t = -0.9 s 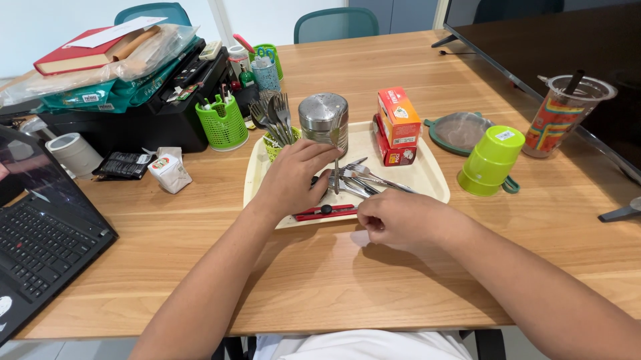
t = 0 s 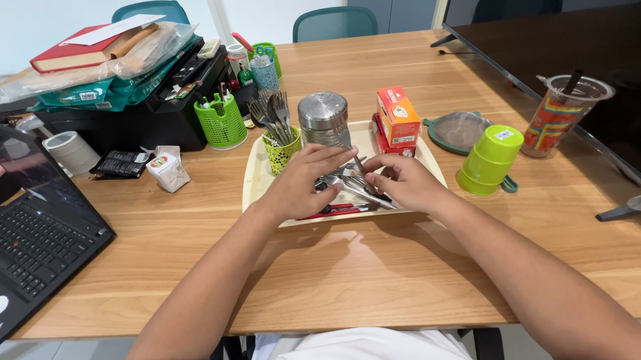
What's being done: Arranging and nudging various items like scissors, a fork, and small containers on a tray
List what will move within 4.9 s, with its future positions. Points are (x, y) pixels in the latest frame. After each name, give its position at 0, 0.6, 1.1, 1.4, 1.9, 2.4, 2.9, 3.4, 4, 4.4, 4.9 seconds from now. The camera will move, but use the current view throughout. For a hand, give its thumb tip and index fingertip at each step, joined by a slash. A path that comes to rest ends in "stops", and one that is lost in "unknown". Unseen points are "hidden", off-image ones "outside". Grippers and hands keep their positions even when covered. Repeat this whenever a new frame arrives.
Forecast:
metal fork: (362, 170) (361, 162) (365, 168) (367, 171) (370, 178) (368, 178) (368, 178) (374, 177) stops
left hand: (343, 186)/(358, 153) (331, 181)/(346, 156) (310, 166)/(313, 153) (309, 167)/(311, 154) (308, 168)/(311, 155) (308, 170)/(312, 157) (308, 170)/(311, 158) (288, 154)/(290, 150) (287, 147)/(281, 133) (276, 141)/(264, 118) (268, 142)/(258, 113)
right hand: (370, 178)/(361, 171) (381, 180)/(381, 179) (383, 186)/(387, 185) (386, 185)/(388, 184) (386, 192)/(378, 182) (386, 195)/(378, 184) (386, 195)/(379, 185) (385, 183)/(381, 179) (390, 171)/(386, 168) stops

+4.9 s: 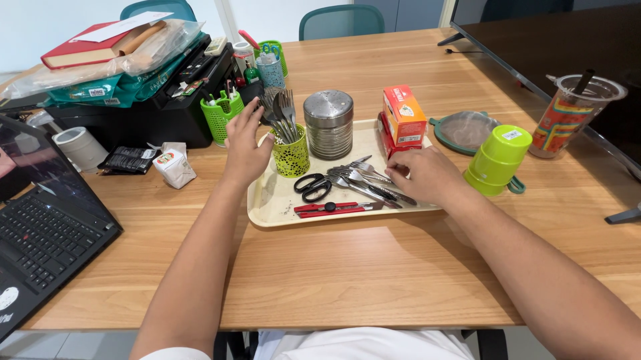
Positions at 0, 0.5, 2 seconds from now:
left hand: (272, 139)/(263, 110) (266, 128)/(268, 99) (303, 170)/(341, 146)
right hand: (391, 173)/(387, 169) (390, 174)/(386, 170) (377, 191)/(370, 181)

